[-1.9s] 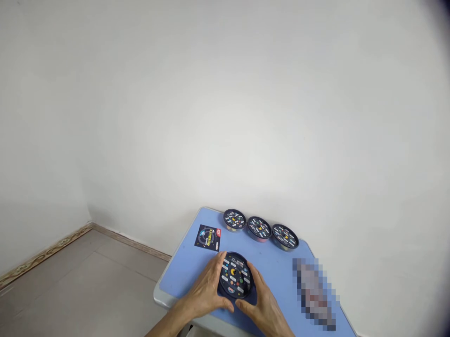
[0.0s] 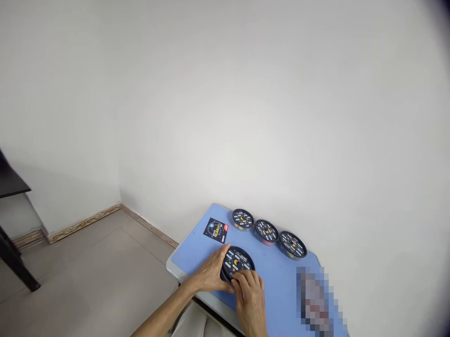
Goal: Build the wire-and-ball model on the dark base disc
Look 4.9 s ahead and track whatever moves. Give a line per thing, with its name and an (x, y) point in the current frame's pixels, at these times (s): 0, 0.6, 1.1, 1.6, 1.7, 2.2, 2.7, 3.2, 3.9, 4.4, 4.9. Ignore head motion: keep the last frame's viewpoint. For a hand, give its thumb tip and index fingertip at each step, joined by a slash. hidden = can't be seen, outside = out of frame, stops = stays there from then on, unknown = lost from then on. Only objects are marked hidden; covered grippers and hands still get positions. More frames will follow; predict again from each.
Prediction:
dark printed base disc (tub lid): (238, 264) (247, 260) (265, 260) (210, 253) (207, 253) stops
clear plastic tub of balls and parts: (237, 271) (240, 273) (254, 280) (254, 278) (254, 278) (254, 278) (254, 278) (254, 278) (253, 278) (258, 278) (260, 275)
left hand: (231, 295)/(231, 244) (232, 293)/(232, 244) (256, 303)/(241, 251) (197, 249)/(198, 246) (193, 250)/(194, 247) (191, 249)/(192, 249) (197, 244)/(195, 237) (209, 274)/(203, 234) (203, 261)/(203, 233) stops
right hand: (237, 278)/(231, 279) (256, 273)/(251, 275) (278, 280)/(274, 280) (214, 270)/(206, 270) (211, 269)/(203, 270) (208, 271)/(202, 271) (209, 271)/(201, 269) (228, 281)/(229, 263) (247, 286)/(265, 269) (255, 290)/(270, 271) (264, 293)/(275, 278)

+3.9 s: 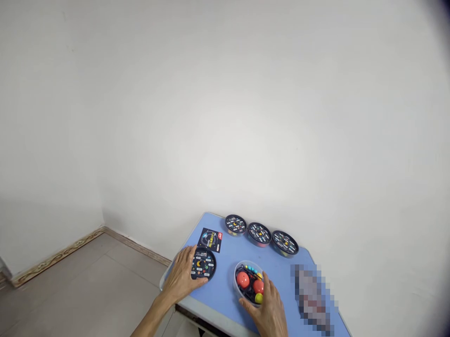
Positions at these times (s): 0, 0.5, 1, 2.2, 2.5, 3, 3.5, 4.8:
clear plastic tub of balls and parts: (251, 284) (255, 283) (257, 280) (260, 282) stops
left hand: (199, 275)/(196, 245) (198, 277)/(196, 246) (198, 278)/(197, 246) (199, 281)/(199, 247) (200, 282)/(199, 248) (202, 284)/(201, 247) stops
right hand: (246, 294)/(262, 272) (254, 296)/(267, 273) (263, 297)/(272, 280) (257, 292)/(272, 272) (261, 297)/(275, 275) (274, 288)/(272, 283) (271, 291)/(267, 296) (255, 291)/(270, 270)

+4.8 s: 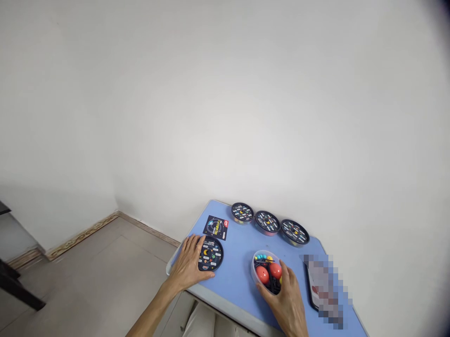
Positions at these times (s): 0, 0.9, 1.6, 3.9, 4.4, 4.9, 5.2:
dark printed base disc (tub lid): (208, 254) (258, 278) (259, 265) stops
clear plastic tub of balls and parts: (269, 271) (267, 267) (214, 261) stops
black center post: hidden hidden hidden hidden (219, 250) (251, 249) (269, 264)
left hand: (209, 272)/(206, 235) (256, 301)/(251, 248) (195, 281)/(202, 243) unknown
right hand: (261, 279)/(278, 259) (259, 274)/(280, 251) (208, 272)/(224, 246) (224, 262)/(219, 259) (225, 259)/(221, 257) (248, 249)/(249, 262) (264, 259)/(265, 271)

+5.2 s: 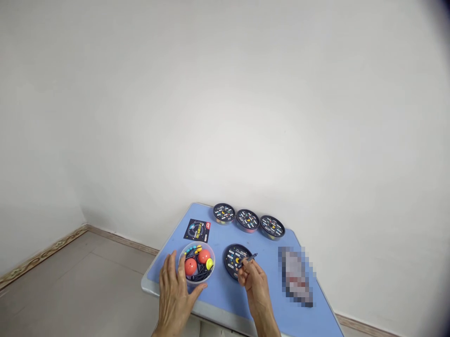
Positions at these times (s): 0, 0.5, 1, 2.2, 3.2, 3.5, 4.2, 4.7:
dark printed base disc (tub lid): (239, 262) (239, 262) (239, 262) (240, 269) stops
black center post: (247, 260) (259, 268) (272, 272) (269, 274) (256, 264) (253, 260) (247, 262) (243, 261)
left hand: (201, 276)/(185, 255) (199, 267)/(185, 244) (238, 286)/(231, 253) (237, 293)/(231, 255) (240, 292)/(234, 255) (240, 294)/(234, 256) (243, 296)/(234, 256) (245, 295)/(234, 257)
right hand: (242, 256)/(244, 268) (258, 266)/(254, 269) (266, 268)/(266, 271) (260, 271)/(259, 271) (247, 261)/(249, 265) (246, 261)/(246, 261) (242, 264)/(240, 268) (242, 266)/(243, 272)

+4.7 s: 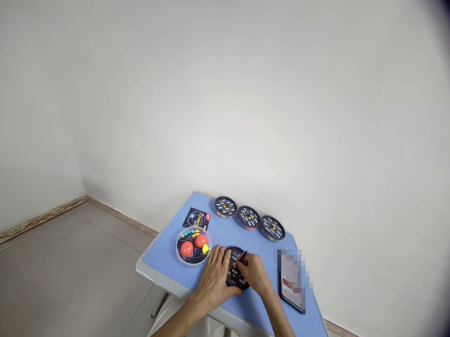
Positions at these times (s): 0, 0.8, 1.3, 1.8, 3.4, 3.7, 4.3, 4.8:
straight black arm with ring end: hidden hidden hidden hidden (217, 263) (225, 275) (228, 273) (220, 296)
curved black wire: hidden hidden hidden hidden hidden hidden (193, 241) (201, 314)
left hand: (237, 291)/(232, 252) (237, 293)/(231, 252) (239, 297)/(230, 250) (221, 286)/(223, 268) (193, 229)/(199, 231) (196, 226)/(200, 228) (198, 225)/(193, 231) (211, 278)/(210, 277)
right hand: (239, 263)/(240, 270) (237, 262)/(238, 272) (236, 259)/(235, 265) (247, 251)/(245, 250) (220, 254)/(216, 263) (228, 264)/(223, 273) (229, 262)/(224, 272) (222, 283)/(214, 291)

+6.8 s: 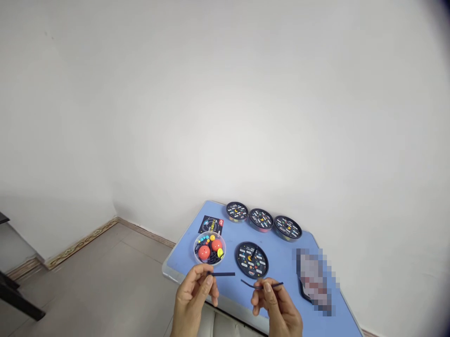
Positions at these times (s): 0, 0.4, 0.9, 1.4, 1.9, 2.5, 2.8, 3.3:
straight black arm with ring end: (221, 274) (233, 288) (235, 292) (237, 296) (235, 302) (239, 309) (241, 311) (243, 309)
curved black wire: (262, 286) (259, 293) (257, 287) (258, 292) (281, 298) (281, 303) (280, 304) (277, 301)
left hand: (211, 274)/(215, 271) (227, 300)/(228, 283) unknown
right hand: (266, 282)/(261, 285) (264, 286)/(257, 290) (251, 289)/(246, 284) (245, 300)/(238, 300) (271, 301)/(263, 302) (271, 302)/(262, 307) (268, 302)/(259, 307) (265, 299)/(257, 303)

